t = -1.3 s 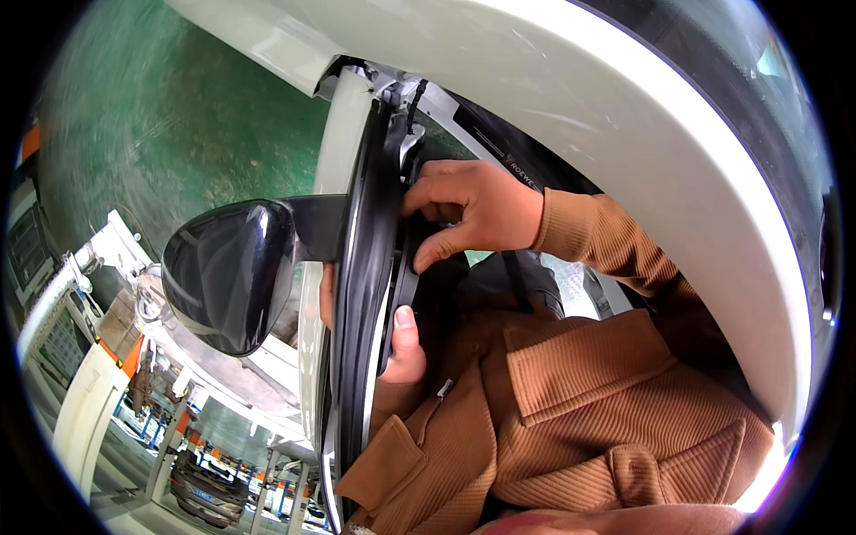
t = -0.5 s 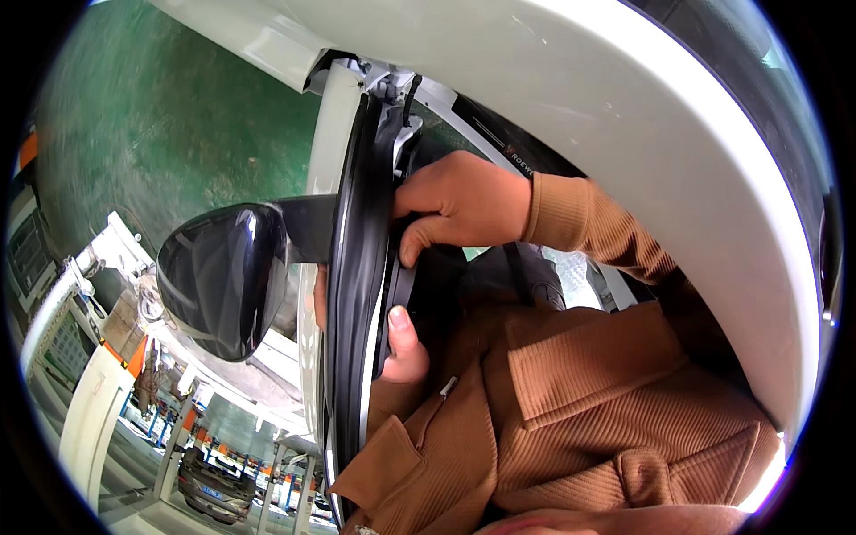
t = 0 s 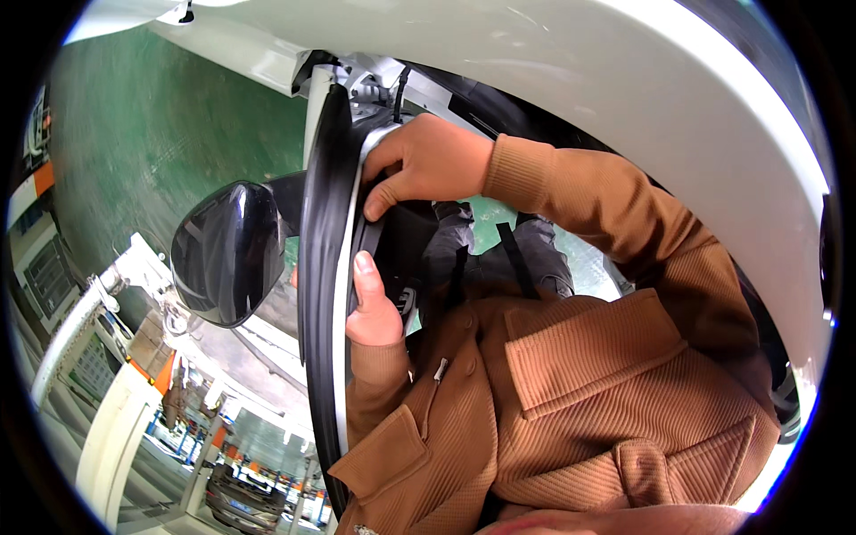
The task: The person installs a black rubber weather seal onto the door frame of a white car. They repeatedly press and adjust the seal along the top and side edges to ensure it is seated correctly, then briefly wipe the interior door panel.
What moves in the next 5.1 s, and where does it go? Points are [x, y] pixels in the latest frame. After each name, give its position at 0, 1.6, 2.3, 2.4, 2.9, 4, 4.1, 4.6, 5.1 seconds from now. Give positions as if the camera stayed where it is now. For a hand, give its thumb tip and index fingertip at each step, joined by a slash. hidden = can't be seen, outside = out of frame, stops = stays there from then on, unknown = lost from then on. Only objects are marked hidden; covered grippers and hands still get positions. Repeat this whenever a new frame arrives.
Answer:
black triangular trim cover: [369, 230] [321, 211] [332, 200] [347, 192] [407, 205] hidden hidden [372, 219] [358, 198]
left hand: [359, 252]/[323, 237] [317, 216]/[293, 193] [333, 222]/[314, 201] [343, 224]/[325, 204] [404, 263]/[328, 245] [367, 304]/[314, 266] [365, 305]/[315, 269] [357, 261]/[323, 245] [339, 240]/[314, 225]
right hand: [371, 219]/[372, 187] [416, 121]/[403, 104] [410, 120]/[391, 119] [407, 124]/[389, 124] [417, 119]/[409, 138] [417, 136]/[408, 150] [418, 138]/[407, 150] [417, 118]/[401, 118] [398, 116]/[384, 112]

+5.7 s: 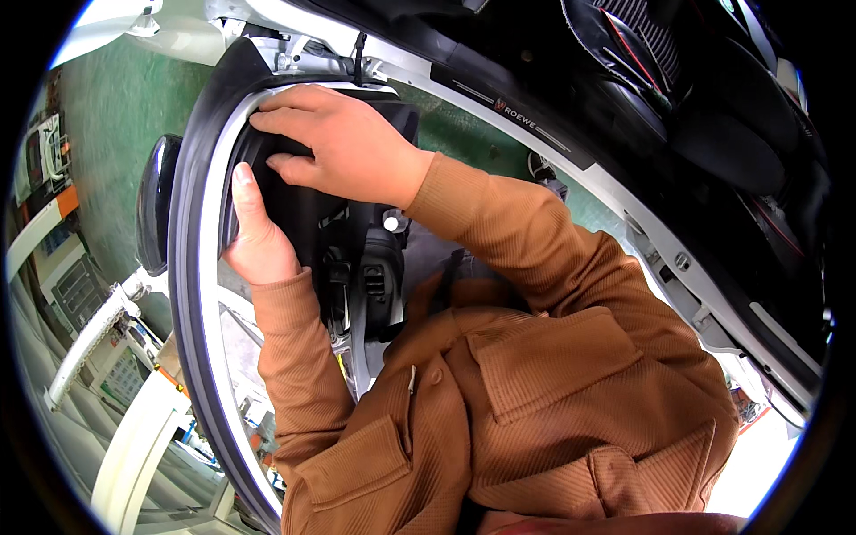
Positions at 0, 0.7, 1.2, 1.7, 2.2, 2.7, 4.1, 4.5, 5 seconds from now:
black triangular trim cover: [261, 154] [256, 152] [278, 150] [306, 153] [303, 205] [294, 211] [312, 230] stops
white car door: [321, 281] [321, 281] [321, 281] [321, 281] [310, 304] [315, 299] [352, 295] [360, 313] [348, 304]
left hand: [240, 167]/[228, 143] [238, 164]/[229, 144] [270, 180]/[250, 169] [295, 189]/[254, 192] [353, 274]/[283, 243] [338, 273]/[265, 247] [348, 261]/[271, 242] [347, 270]/[273, 243] [331, 241]/[271, 226]
right hand: [281, 163]/[261, 123] [289, 129]/[283, 111] [381, 16]/[366, 18] [337, 68]/[321, 68] [295, 98]/[282, 93] [293, 84]/[274, 88] [309, 248]/[316, 232] [316, 241]/[325, 228] [319, 233]/[328, 232]

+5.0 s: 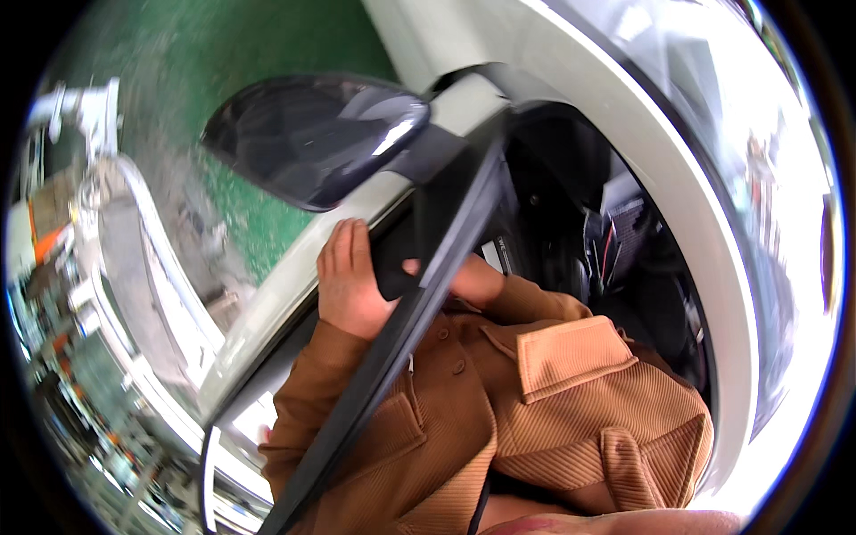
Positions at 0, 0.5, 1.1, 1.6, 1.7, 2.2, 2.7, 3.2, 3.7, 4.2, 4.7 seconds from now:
black triangular trim cover: [393, 257] [423, 211] [427, 192] [425, 190] [430, 189] [431, 196] [422, 176] [430, 155] [424, 156] [418, 158] [435, 164]
white car door: [328, 308] [348, 295] [350, 303] stops
left hand: [398, 269]/[360, 220] [415, 249]/[382, 223] [408, 222]/[386, 211] [439, 222]/[402, 189] [442, 220]/[406, 186] [443, 213]/[413, 228] [445, 201]/[396, 190] [436, 169]/[393, 139] [433, 167]/[384, 146] [431, 166]/[396, 144] [438, 177]/[388, 147]
right hand: [412, 264]/[403, 262] [481, 225]/[503, 189] [468, 191]/[473, 162] [471, 178]/[473, 153] [480, 183]/[483, 159] [485, 202]/[494, 184] [460, 186]/[470, 162] [464, 183]/[477, 156] [457, 182]/[472, 151] [450, 180]/[463, 151] [480, 206]/[483, 185]

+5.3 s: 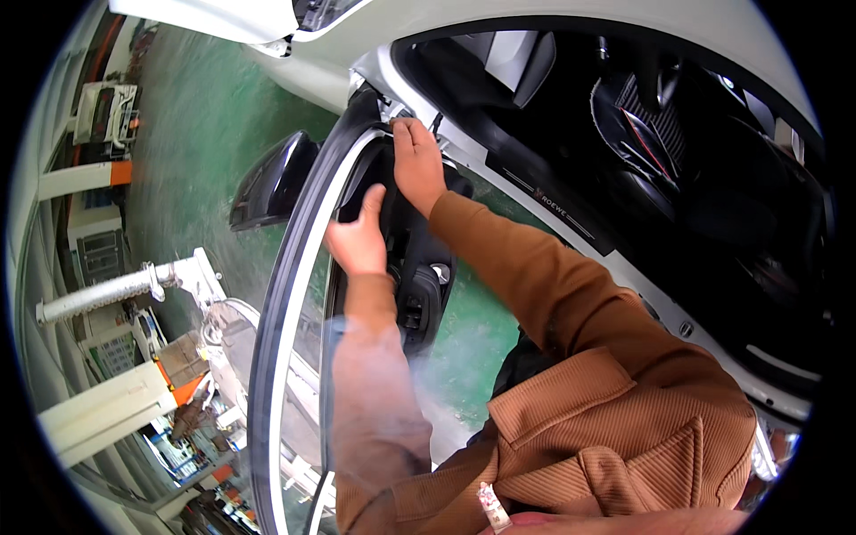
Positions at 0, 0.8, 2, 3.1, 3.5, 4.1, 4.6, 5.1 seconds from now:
cigarette: [492, 507] [349, 363] hidden hidden hidden [420, 477] outside outside
left hand: [379, 191]/[341, 197] [351, 373]/[342, 368] [307, 320]/[297, 319] [303, 297]/[293, 295] [367, 381]/[365, 383] [426, 482]/[424, 480] outside outside
right hand: [405, 124]/[399, 123] [460, 126]/[444, 134] [378, 100]/[366, 89] [592, 302]/[601, 299] [622, 268]/[619, 269] [616, 303]/[618, 304] [579, 314]/[584, 318] [645, 306]/[646, 316]

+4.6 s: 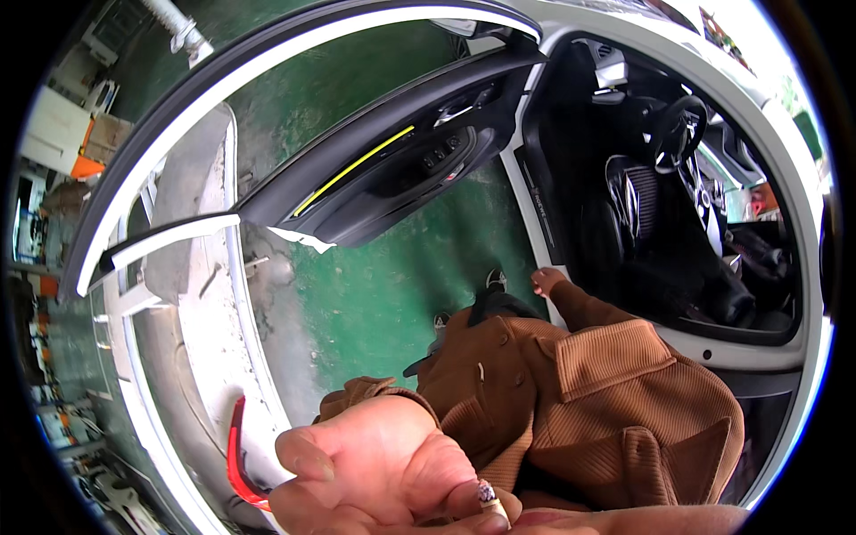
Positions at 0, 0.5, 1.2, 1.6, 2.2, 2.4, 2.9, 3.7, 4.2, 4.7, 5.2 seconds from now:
cigarette: [491, 503] [610, 440] [681, 366] [656, 211] [411, 301] hidden hidden hidden hidden hidden hidden
left hand: [450, 466]/[448, 470] [575, 400]/[589, 406] [664, 349]/[685, 358] [634, 211]/[644, 194] [422, 301]/[415, 299] [488, 304]/[481, 301] [489, 296]/[483, 295] [489, 299]/[484, 298] [488, 298]/[483, 299] [486, 295]/[481, 295] [488, 292]/[481, 291]
right hand: [532, 274]/[533, 282] [571, 321]/[569, 330] [549, 353]/[544, 357] [545, 332]/[541, 339] [564, 223]/[563, 224] [561, 208]/[561, 209] [569, 202]/[574, 201] [571, 196]/[575, 199] [587, 197]/[581, 196] [573, 194]/[581, 201] [562, 211]/[568, 206]

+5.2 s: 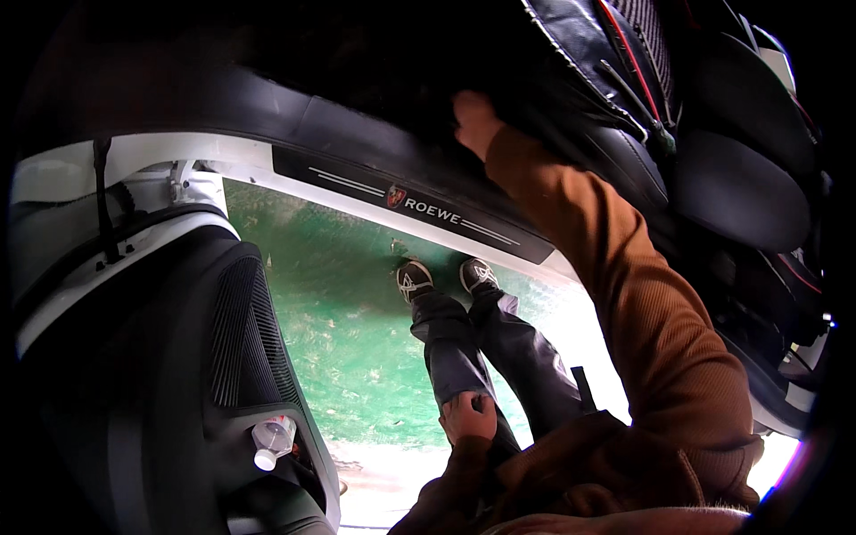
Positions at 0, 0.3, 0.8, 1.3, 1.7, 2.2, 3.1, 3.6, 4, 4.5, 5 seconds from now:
clear plastic water bottle: [273, 437] [273, 437] [273, 437] [273, 437] [273, 437] hidden hidden hidden [277, 437] [396, 371] [552, 67]
left hand: [484, 397]/[475, 397] [489, 394]/[481, 394] [492, 395]/[486, 395] [487, 394]/[479, 394] [488, 389]/[481, 391] [490, 390]/[482, 391] [397, 492]/[375, 495] [343, 498]/[305, 494] [334, 508]/[309, 504] [337, 511]/[313, 518] [308, 443]/[289, 442]
right hand: [444, 117]/[443, 98] [437, 65]/[432, 60] [425, 77]/[432, 71] outside [437, 92]/[437, 87] [424, 61]/[424, 74] [611, 224]/[607, 220] [527, 299]/[527, 298] [294, 438]/[263, 413] [427, 357]/[416, 314] [581, 58]/[577, 46]

